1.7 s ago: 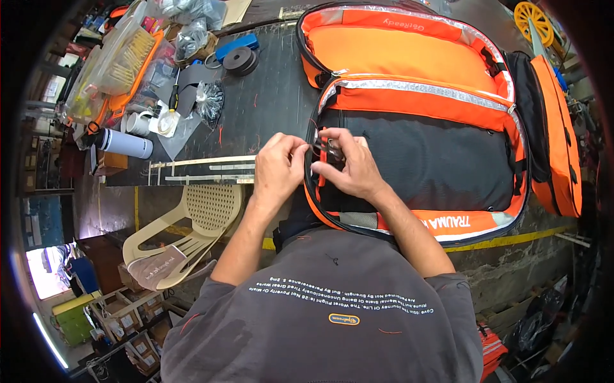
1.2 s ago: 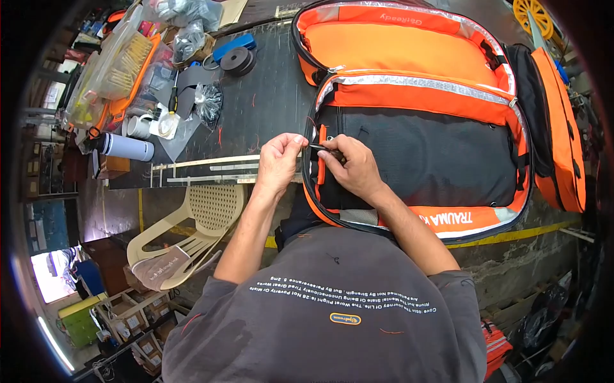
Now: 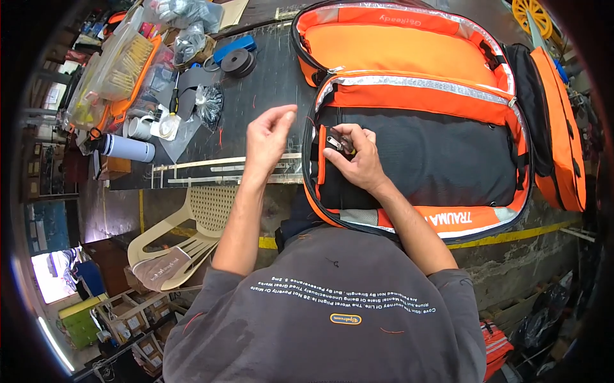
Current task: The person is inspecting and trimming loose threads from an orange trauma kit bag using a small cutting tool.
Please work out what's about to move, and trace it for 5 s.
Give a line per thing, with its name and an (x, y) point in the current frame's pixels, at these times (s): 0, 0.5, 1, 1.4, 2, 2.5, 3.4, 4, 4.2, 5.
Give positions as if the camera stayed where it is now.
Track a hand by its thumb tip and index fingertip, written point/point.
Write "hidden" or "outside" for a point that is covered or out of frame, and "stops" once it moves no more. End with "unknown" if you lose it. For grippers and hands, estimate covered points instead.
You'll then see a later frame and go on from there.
small metal thread snips: (340, 143) (404, 116) (331, 119) (342, 124) (336, 134) (337, 129) (339, 120) hidden hidden hidden
left hand: (296, 114)/(296, 110) (245, 110)/(236, 117) (331, 156)/(312, 136) (321, 132)/(317, 126) (307, 131)/(314, 125) (305, 132)/(314, 127) (305, 132)/(313, 127) (306, 129)/(313, 126) (307, 127)/(314, 127) (296, 157)/(305, 151)
right hand: (328, 150)/(333, 136) (392, 111)/(395, 104) (326, 128)/(327, 121) (333, 123)/(335, 120) (326, 130)/(328, 130) (323, 131)/(324, 132) (330, 121)/(330, 126) (322, 130)/(325, 131) (335, 121)/(335, 126) (337, 166)/(354, 171)

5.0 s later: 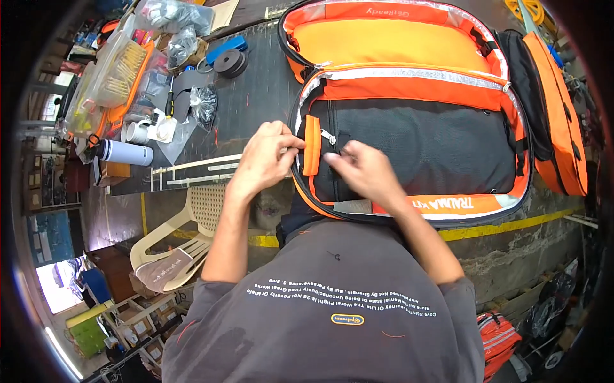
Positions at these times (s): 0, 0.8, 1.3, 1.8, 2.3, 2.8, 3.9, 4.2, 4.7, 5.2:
small metal thread snips: hidden (347, 155) (349, 154) (355, 149) (340, 148) (330, 160) (339, 157) (340, 156) (335, 159) (324, 173)
left hand: (291, 151)/(299, 145) (307, 168)/(311, 160) (313, 162)/(313, 156) (314, 153)/(317, 149) (311, 148)/(309, 148) (309, 146)/(306, 149) (303, 158)/(307, 154) (301, 161)/(301, 159) (298, 163)/(297, 158) (297, 157)/(296, 153)
right hand: (332, 158)/(350, 163) (322, 163)/(333, 155) (327, 159)/(335, 154) (329, 157)/(341, 149) (324, 156)/(333, 147) (323, 162)/(331, 154) (324, 155)/(327, 167) (324, 154)/(329, 167) (324, 162)/(334, 157) (321, 177)/(329, 169)

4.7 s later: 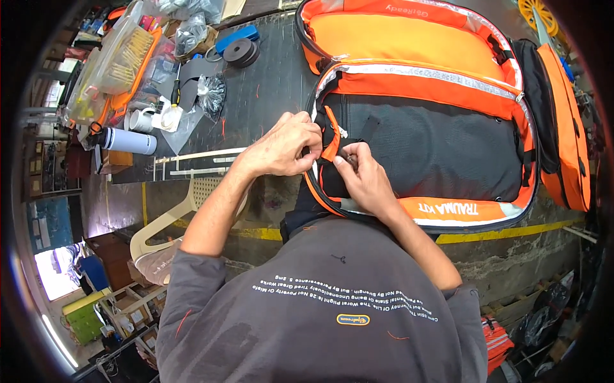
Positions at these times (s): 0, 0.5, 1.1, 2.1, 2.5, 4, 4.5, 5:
small metal thread snips: (347, 158) (335, 172) (330, 158) (334, 172) (331, 168) (347, 111) hidden hidden
left hand: (309, 159)/(308, 154) (308, 153)/(308, 149) (294, 128)/(297, 133) (310, 156)/(306, 153) (311, 157)/(306, 153) (221, 128)/(211, 113) (359, 180)/(363, 173) (374, 176)/(394, 166)
right hand: (336, 160)/(346, 155) (332, 175)/(341, 167) (321, 161)/(324, 156) (331, 172)/(340, 165) (328, 169)/(337, 164) (335, 116)/(331, 124) (394, 184)/(410, 184) (514, 247)/(509, 249)

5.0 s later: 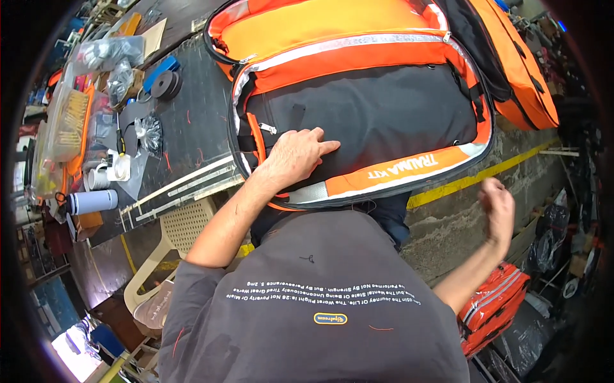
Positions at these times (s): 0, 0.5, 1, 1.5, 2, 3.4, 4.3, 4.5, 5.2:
open orange trauma kit bag: (353, 84) (353, 84) (357, 87) (364, 73) (365, 64) (347, 64) stops
small metal thread snips: hidden hidden (406, 160) (422, 157) (407, 155) (388, 177) (373, 176) (372, 176) (363, 175)
left hand: (317, 160)/(334, 144) (354, 167)/(356, 168) (347, 236)/(348, 231) (293, 170)/(328, 148) (321, 163)/(329, 139) (353, 159)/(353, 149) (339, 169)/(336, 150) (339, 171)/(336, 150) (317, 164)/(310, 152)
right hand: (489, 185)/(484, 188) (396, 209)/(396, 216) (391, 149)/(382, 158) (403, 138)/(403, 140) (389, 138)/(385, 149) (378, 174)/(392, 167) (365, 175)/(375, 173) (363, 173)/(374, 173) (353, 175)/(365, 168)

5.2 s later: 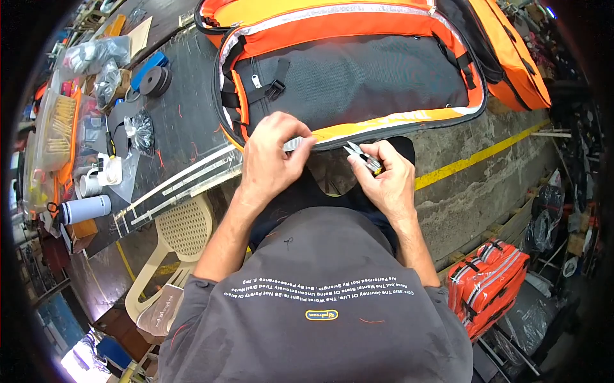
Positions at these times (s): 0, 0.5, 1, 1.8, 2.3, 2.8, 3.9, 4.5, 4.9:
open orange trauma kit bag: (345, 48) (344, 47) (344, 49) (344, 48) (344, 46) (345, 45) (356, 48) (359, 47) (365, 45)
small metal thread snips: (364, 157) (359, 158) (355, 157) (381, 149) (373, 121) (369, 101) (371, 118) stops
left hand: (317, 148)/(309, 136) (325, 144)/(322, 139) (324, 142)/(323, 138) (328, 182)/(325, 180) (320, 136)/(320, 125) (326, 120)/(327, 113) (341, 140)/(340, 136) (342, 144)/(339, 141) (338, 145)/(338, 143)
right hand: (354, 157)/(365, 149) (349, 158)/(361, 152) (347, 153)/(358, 149) (368, 146)/(374, 132) (364, 116)/(367, 112) (359, 101)/(359, 100) (362, 126)/(366, 120) (360, 128)/(361, 124) (368, 129)/(371, 115)

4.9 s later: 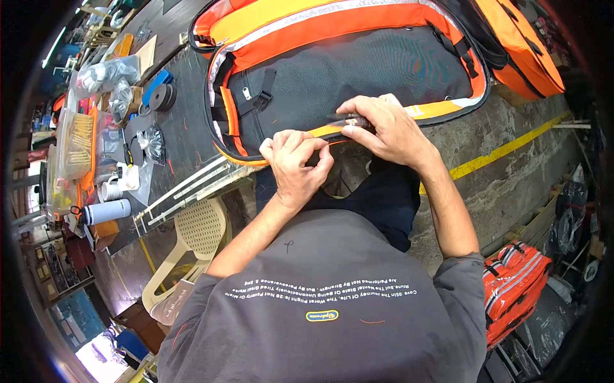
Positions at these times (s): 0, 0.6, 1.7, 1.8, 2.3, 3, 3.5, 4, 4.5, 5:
open orange trauma kit bag: (338, 45) (339, 45) (338, 46) (338, 45) (334, 45) (328, 47) (329, 47) (328, 48) (326, 49) (323, 51)
small metal thread snips: (351, 121) (355, 136) (352, 121) (348, 120) (351, 109) (344, 121) (357, 121) (369, 122) (381, 122) (359, 138)
left hand: (323, 148)/(320, 147) (323, 148)/(320, 147) (301, 142)/(298, 137) (299, 138)/(297, 133) (307, 128)/(305, 124) (299, 147)/(303, 143) (302, 150)/(306, 146) (304, 151)/(307, 146) (89, 218)/(96, 210) (235, 168)/(225, 162)
right hand: (348, 131)/(351, 116) (349, 143)/(343, 133) (342, 132)/(353, 120) (337, 128)/(351, 121) (335, 119)/(353, 122) (340, 127)/(333, 115) (335, 129)/(326, 123) (336, 131)/(329, 125) (372, 126)/(370, 113) (349, 139)/(349, 126)

